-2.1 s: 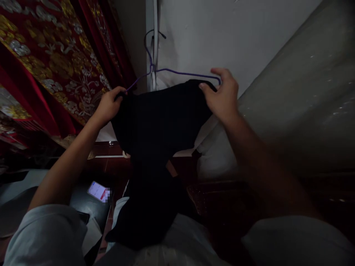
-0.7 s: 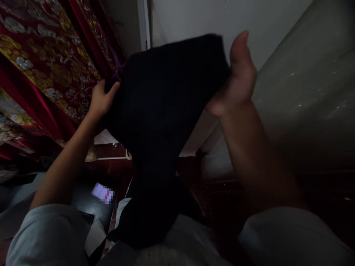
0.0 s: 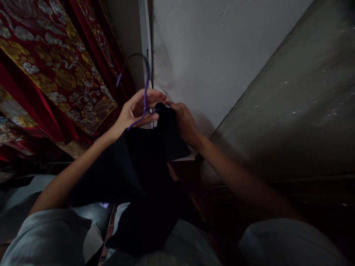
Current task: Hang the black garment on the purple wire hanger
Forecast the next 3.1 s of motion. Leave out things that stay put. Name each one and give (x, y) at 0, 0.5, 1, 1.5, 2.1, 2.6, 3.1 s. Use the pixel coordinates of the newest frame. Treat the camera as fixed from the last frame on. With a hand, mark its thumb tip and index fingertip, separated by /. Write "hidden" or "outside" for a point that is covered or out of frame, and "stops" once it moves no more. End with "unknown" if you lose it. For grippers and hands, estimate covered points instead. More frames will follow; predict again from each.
black garment: (144, 174) (151, 141) (151, 152) (154, 158) (152, 150) (155, 147) (155, 148)
purple wire hanger: (144, 112) (166, 59) (155, 83) (152, 85) stops
left hand: (162, 111)/(162, 99) (119, 117)/(125, 113) (142, 137)/(138, 125) (165, 149)/(162, 152) (161, 156)/(157, 148) (162, 159)/(160, 153) (160, 159)/(162, 155)
right hand: (163, 126)/(161, 102) (190, 99)/(199, 65) (189, 116)/(188, 85) (177, 121)/(178, 93) (161, 153)/(163, 155) (159, 157)/(162, 156) (163, 158)/(163, 159)

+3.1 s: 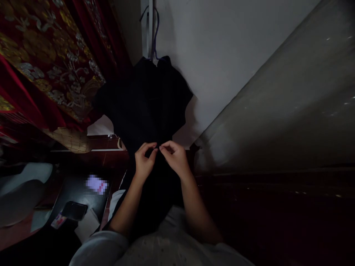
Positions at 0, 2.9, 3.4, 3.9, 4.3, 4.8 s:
black garment: (151, 137) (146, 140) (141, 139) (154, 153) (153, 162) (155, 177)
left hand: (156, 148)/(158, 145) (150, 91)/(158, 82) (77, 55)/(86, 65) (140, 133)/(140, 136) (150, 133)/(152, 135) (162, 138)/(165, 139)
right hand: (160, 147)/(159, 148) (160, 93)/(160, 99) (153, 115)/(155, 118) (161, 157)/(165, 159) (162, 137)/(160, 132) (169, 135)/(161, 141)

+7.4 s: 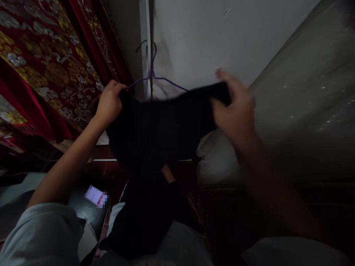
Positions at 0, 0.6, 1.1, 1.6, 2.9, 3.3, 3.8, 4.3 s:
black garment: (153, 155) (156, 151) (158, 145) (163, 141) (148, 142) (153, 152) stops
purple wire hanger: (154, 80) (152, 75) (160, 69) (146, 51) (147, 87) stops
left hand: (125, 91)/(130, 89) (124, 83)/(126, 83) (134, 86)/(134, 89) (131, 59)/(145, 58) (139, 134)/(137, 118) (152, 144)/(154, 141) (148, 155)/(146, 156) (155, 159)/(145, 143)

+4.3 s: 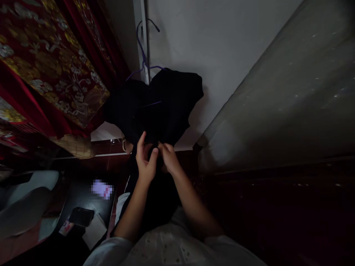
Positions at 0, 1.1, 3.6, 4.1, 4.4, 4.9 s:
black garment: (154, 140) (152, 143) (150, 173) (155, 175) (156, 177) (150, 165)
left hand: (156, 147)/(145, 133) (153, 140)/(153, 141) (168, 127)/(166, 115) (153, 156)/(158, 153) (158, 161)/(163, 149) (127, 133)/(122, 130)
right hand: (155, 139)/(157, 150) (161, 98)/(162, 103) (159, 127)/(160, 118) unknown

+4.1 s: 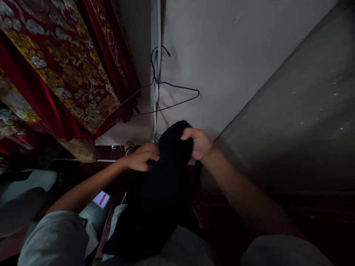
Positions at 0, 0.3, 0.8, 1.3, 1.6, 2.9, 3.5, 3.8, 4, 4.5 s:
black garment: (158, 188) (159, 190) (154, 177) (149, 173) (156, 171) (159, 149) (152, 166) (146, 175) (142, 188) (156, 144)
purple wire hanger: (155, 93) (155, 93) (155, 93) (155, 93) (174, 88) (154, 81) (130, 79) (133, 110) (145, 125) (182, 63)
left hand: (158, 167)/(163, 165) (162, 173)/(168, 162) (132, 141)/(128, 138) (124, 136)/(117, 137) (129, 118)/(128, 120) (134, 94)/(132, 97) (135, 87)/(135, 90) (150, 110)/(140, 113) (166, 132)/(152, 135) (116, 87)/(121, 86)

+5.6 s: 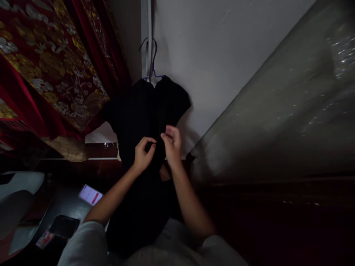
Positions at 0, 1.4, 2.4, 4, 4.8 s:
black garment: (145, 151) (147, 148) (147, 149) (148, 157) (148, 186)
left hand: (154, 144)/(156, 143) (150, 149)/(151, 146) (151, 153)/(151, 152) unknown
right hand: (163, 135)/(166, 128) (155, 149)/(155, 151) (153, 148)/(153, 154) (156, 138)/(157, 143) (149, 146)/(148, 136)

